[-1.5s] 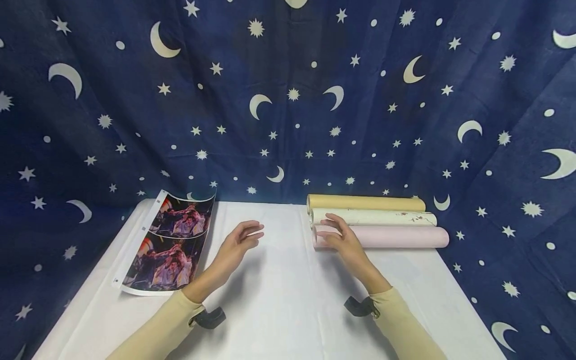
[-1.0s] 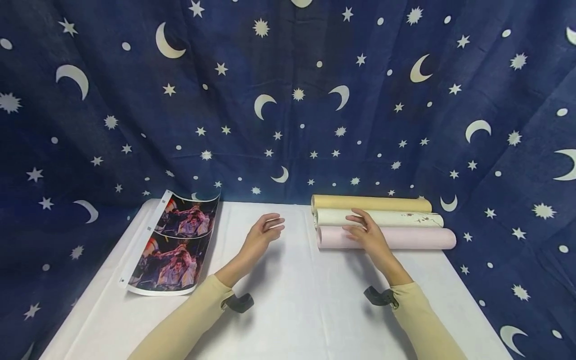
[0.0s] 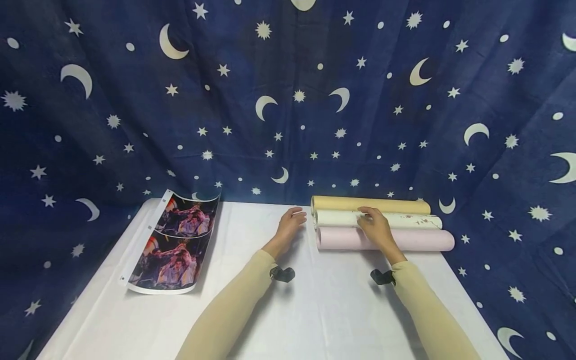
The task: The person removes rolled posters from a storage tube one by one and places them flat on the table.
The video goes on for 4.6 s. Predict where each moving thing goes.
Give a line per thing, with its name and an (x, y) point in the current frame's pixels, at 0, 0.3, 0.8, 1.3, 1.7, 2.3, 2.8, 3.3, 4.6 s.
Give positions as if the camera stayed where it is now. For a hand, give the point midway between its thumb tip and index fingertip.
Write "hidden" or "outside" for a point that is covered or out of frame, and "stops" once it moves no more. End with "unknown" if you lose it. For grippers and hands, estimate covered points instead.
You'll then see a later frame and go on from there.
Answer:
white floral storage tube: (379, 220) (379, 220) (380, 220) (380, 219) (381, 216) (384, 214) (388, 212) (392, 217) (370, 256)
left hand: (305, 214) (311, 216) (321, 222) (324, 215) (328, 208) (336, 204) (328, 204) (321, 211) (297, 247)
right hand: (362, 215) (359, 213) (348, 215) (348, 214) (354, 212) (362, 211) (360, 207) (357, 213) (333, 251)

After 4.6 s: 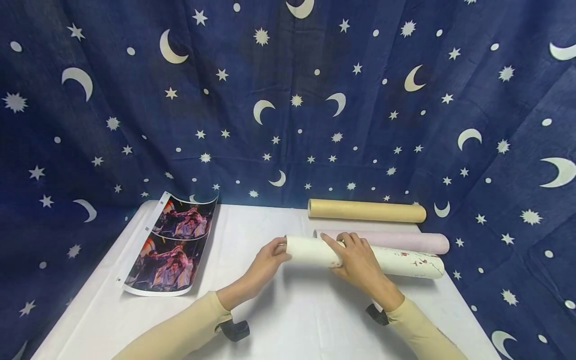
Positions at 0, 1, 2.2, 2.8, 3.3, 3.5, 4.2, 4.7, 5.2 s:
white floral storage tube: (364, 258) (348, 269) (339, 272) (339, 270) (337, 271) (338, 271) (341, 273) (343, 272) (347, 270)
left hand: (293, 248) (283, 261) (272, 265) (270, 261) (262, 256) (267, 259) (266, 261) (260, 259) (257, 257)
right hand: (329, 253) (312, 270) (302, 269) (303, 268) (299, 267) (300, 267) (301, 269) (305, 268) (308, 268)

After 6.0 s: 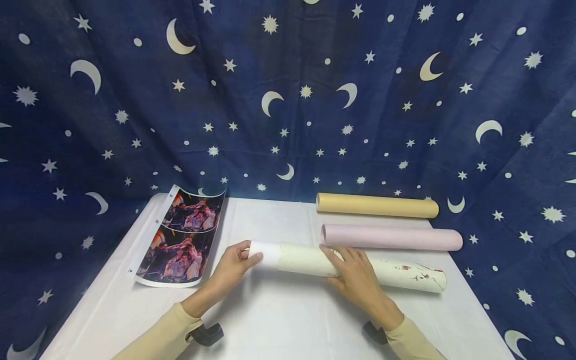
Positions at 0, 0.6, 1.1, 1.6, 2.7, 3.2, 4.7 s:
white floral storage tube: (363, 268) (368, 270) (374, 268) (375, 268) (383, 265) (386, 266) (397, 264)
purple team photo poster: (266, 255) (269, 254) (271, 253) (275, 253) (277, 249) (275, 248) (261, 242)
left hand: (263, 254) (255, 250) (249, 248) (248, 248) (234, 239) (227, 236) (205, 228)
right hand: (323, 264) (331, 265) (337, 264) (339, 265) (345, 261) (348, 260) (360, 256)

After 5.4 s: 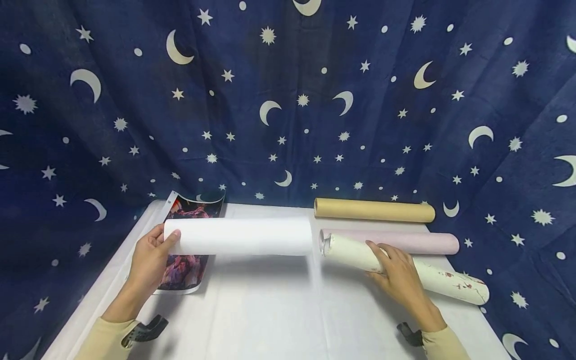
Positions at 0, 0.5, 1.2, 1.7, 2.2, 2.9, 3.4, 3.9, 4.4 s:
white floral storage tube: (405, 270) (403, 274) (404, 267) (401, 255) (390, 242) (390, 241) (393, 246) stops
pink storage tube: (390, 240) (390, 240) (390, 240) (385, 231) (382, 223) (385, 227) stops
purple team photo poster: (239, 237) (239, 240) (237, 240) (237, 242) (238, 244) (243, 248) (258, 249) (278, 250) (292, 250)
left hand: (180, 228) (180, 227) (178, 227) (179, 229) (178, 230) (184, 232) (201, 232) (227, 233) (240, 236)
right hand: (370, 260) (364, 269) (366, 263) (365, 251) (360, 242) (356, 240) (348, 243) (317, 264) (319, 265)

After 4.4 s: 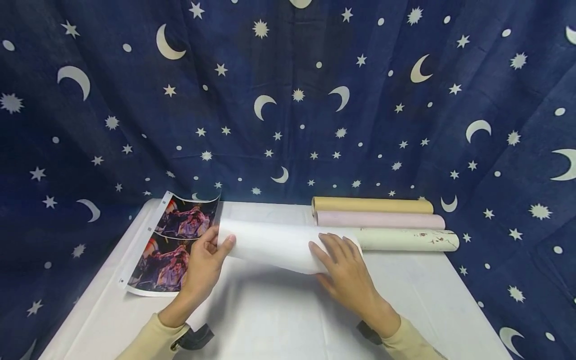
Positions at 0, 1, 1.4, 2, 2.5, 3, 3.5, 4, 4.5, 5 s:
purple team photo poster: (288, 247) (280, 243) (278, 241) (279, 241) (286, 249) (286, 249) (286, 249) (285, 256) stops
left hand: (235, 234) (218, 232) (246, 243) (259, 251) (243, 243) (250, 247) (251, 252) (252, 253) stops
right hand: (316, 262) (318, 251) (313, 251) (316, 251) (331, 245) (326, 249) (329, 250) (323, 255) (325, 255) (329, 254)

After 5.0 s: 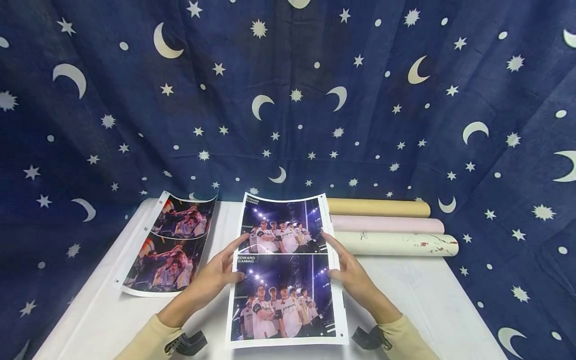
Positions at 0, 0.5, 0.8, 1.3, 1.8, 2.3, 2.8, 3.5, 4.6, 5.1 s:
purple team photo poster: (283, 254) (276, 245) (270, 237) (256, 232) (248, 227) (247, 230) (249, 233) (253, 242) stops
left hand: (246, 256) (237, 245) (231, 238) (219, 231) (213, 227) (214, 229) (219, 232) (215, 232) (217, 225) (228, 223)
right hand: (326, 255) (325, 248) (320, 242) (304, 238) (294, 232) (288, 234) (287, 236) (288, 236) (316, 229) (346, 221)

